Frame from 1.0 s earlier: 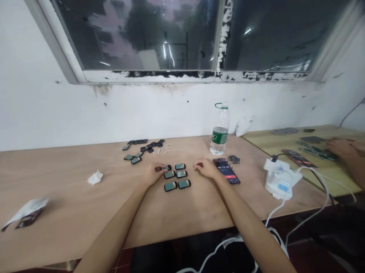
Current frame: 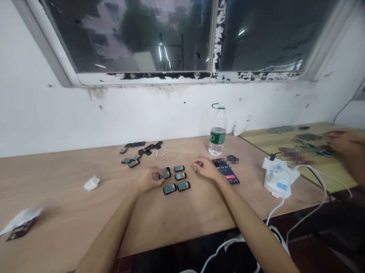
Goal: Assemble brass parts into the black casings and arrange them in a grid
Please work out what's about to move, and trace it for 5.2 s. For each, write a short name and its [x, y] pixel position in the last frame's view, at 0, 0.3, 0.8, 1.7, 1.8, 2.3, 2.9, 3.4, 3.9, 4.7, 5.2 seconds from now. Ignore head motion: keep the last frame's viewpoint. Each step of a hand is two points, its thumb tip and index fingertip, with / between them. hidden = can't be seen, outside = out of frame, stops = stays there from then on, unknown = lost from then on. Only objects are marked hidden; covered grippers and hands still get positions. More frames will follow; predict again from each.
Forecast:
black casing with grey-green face: [165, 174] [171, 172] [174, 175] [166, 176] [166, 178] [166, 176] [166, 179] [166, 179] hidden hidden hidden
small brass part: [168, 173] [175, 171] [179, 174] [192, 169] [192, 170] hidden hidden hidden hidden hidden hidden
small brass part: [182, 168] [182, 168] [182, 168] [182, 168] [182, 168] [182, 168] [182, 168] [181, 167] [185, 170] [190, 163] [192, 172]
left hand: [163, 179]/[163, 177] [169, 177]/[170, 175] [173, 180]/[174, 179] [165, 179]/[163, 178] [165, 180]/[165, 179] [169, 179]/[167, 178] [168, 175]/[168, 172] [178, 170]/[177, 168] [180, 174]/[179, 173] [179, 169]/[178, 169] [176, 170]/[176, 170]
right hand: [194, 164]/[192, 165] [183, 178]/[181, 171] [179, 180]/[180, 174] [192, 169]/[190, 170] [191, 168]/[190, 170] [194, 169]/[192, 171] [195, 166]/[194, 168] [195, 163]/[192, 163] [184, 175]/[183, 169] [190, 163]/[191, 163] [195, 170]/[190, 170]

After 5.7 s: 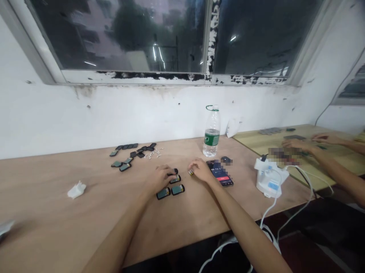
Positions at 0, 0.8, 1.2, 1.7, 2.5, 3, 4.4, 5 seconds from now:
black casing with grey-green face: [178, 190] [178, 190] [178, 190] [178, 190] [178, 188] [175, 182] stops
small brass part: [179, 176] [180, 174] [180, 173] [186, 170] hidden hidden hidden hidden
small brass part: [182, 188] [182, 188] [182, 188] [182, 188] hidden hidden [180, 178] [180, 176]
left hand: [176, 176]/[176, 176] [174, 179]/[174, 176] [175, 179]/[175, 177] [173, 182]/[171, 180] [178, 193]/[176, 189] [175, 187]/[174, 184] unknown
right hand: [195, 167]/[189, 170] [180, 179]/[179, 173] [180, 179]/[181, 174] [186, 171]/[187, 171] [191, 165]/[189, 166] [191, 172]/[188, 173] [179, 182]/[179, 176] [179, 181]/[181, 176]

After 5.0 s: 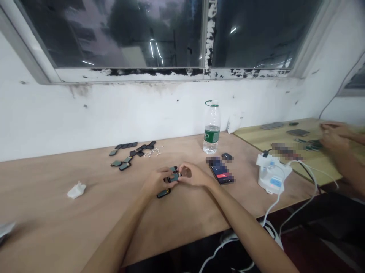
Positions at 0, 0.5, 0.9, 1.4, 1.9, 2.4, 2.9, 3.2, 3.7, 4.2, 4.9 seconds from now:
black casing with grey-green face: [164, 193] [164, 193] [164, 193] [162, 191] [169, 178] [169, 180] [166, 181] [162, 190] stops
black casing with grey-green face: [174, 177] [177, 184] stops
small brass part: hidden hidden hidden hidden [173, 176] [173, 179] [181, 167] hidden hidden hidden hidden
left hand: [175, 181]/[173, 180] [179, 191]/[176, 186] [173, 186]/[170, 184] [163, 192]/[162, 189] [170, 180]/[170, 179] [169, 183]/[168, 183] [166, 184]/[164, 183] [163, 193]/[159, 190] [163, 193]/[160, 190] [163, 186]/[159, 185] [158, 180]/[158, 184]
right hand: [178, 180]/[180, 174] [186, 170]/[187, 171] [193, 157]/[193, 159] [191, 159]/[190, 161] [175, 182]/[175, 177] [174, 185]/[175, 178] [179, 169]/[180, 168] [187, 171]/[186, 172] [194, 161]/[192, 162] [194, 161]/[193, 162] [194, 176]/[185, 172]

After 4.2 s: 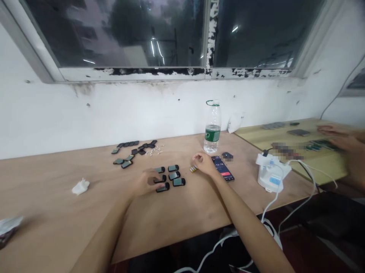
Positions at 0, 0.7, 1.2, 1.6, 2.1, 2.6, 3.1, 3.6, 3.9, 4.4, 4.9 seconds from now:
black casing with grey-green face: [163, 187] [163, 187] [162, 188] [163, 189] [164, 189] [167, 179] [170, 179] [165, 178] [163, 179] [163, 179] [167, 180]
left hand: [165, 184]/[160, 183] [160, 178]/[159, 181] [166, 194]/[166, 190] [165, 194]/[167, 192] [164, 195]/[162, 190] [168, 184]/[168, 176] [172, 182]/[175, 175] [172, 181]/[172, 173] [172, 182]/[170, 172] [171, 182]/[172, 173] [173, 183]/[173, 178]
right hand: [195, 160]/[193, 161] [194, 174]/[186, 170] [192, 172]/[190, 170] [189, 173]/[189, 170] [186, 172]/[186, 169] [181, 172]/[179, 168] [168, 180]/[169, 177] stops

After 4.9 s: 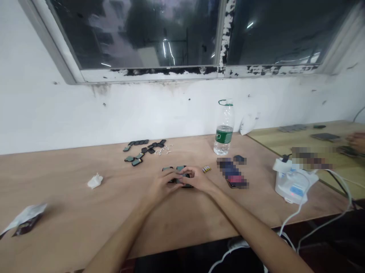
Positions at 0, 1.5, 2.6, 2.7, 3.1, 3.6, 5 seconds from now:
black casing with grey-green face: [176, 180] [181, 178] [169, 190] stops
small brass part: hidden hidden hidden hidden [193, 178] [189, 181] [188, 190]
small brass part: hidden [184, 176] [172, 188] stops
left hand: [182, 183]/[182, 178] [180, 181]/[178, 182] [174, 189]/[170, 186] [179, 183]/[176, 183] [189, 186]/[188, 187] [188, 188]/[188, 189] [183, 177]/[184, 173]
right hand: [178, 179]/[178, 175] [182, 185]/[182, 175] [203, 173]/[196, 170] [199, 174]/[194, 169] [192, 183]/[191, 177] [191, 184]/[191, 186] [205, 173]/[202, 170]

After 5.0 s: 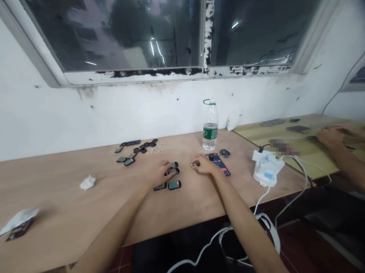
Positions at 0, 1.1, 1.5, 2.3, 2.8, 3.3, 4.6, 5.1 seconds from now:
black casing with grey-green face: hidden hidden hidden [161, 176] [165, 171] [171, 171] [162, 177] [162, 177]
small brass part: hidden hidden hidden [190, 167] [176, 169] [175, 169] [165, 176] [165, 176]
left hand: [174, 173]/[175, 170] [177, 178]/[178, 176] [177, 177]/[178, 176] [160, 179]/[161, 176] [167, 174]/[166, 172] [171, 174]/[172, 173] [161, 170]/[160, 170] [160, 169]/[160, 168]
right hand: [194, 168]/[191, 166] [179, 172]/[176, 172] [180, 170]/[179, 175] [193, 169]/[188, 166] [178, 170]/[178, 168] [175, 168]/[172, 168] [197, 165]/[190, 162] [196, 164]/[194, 164]

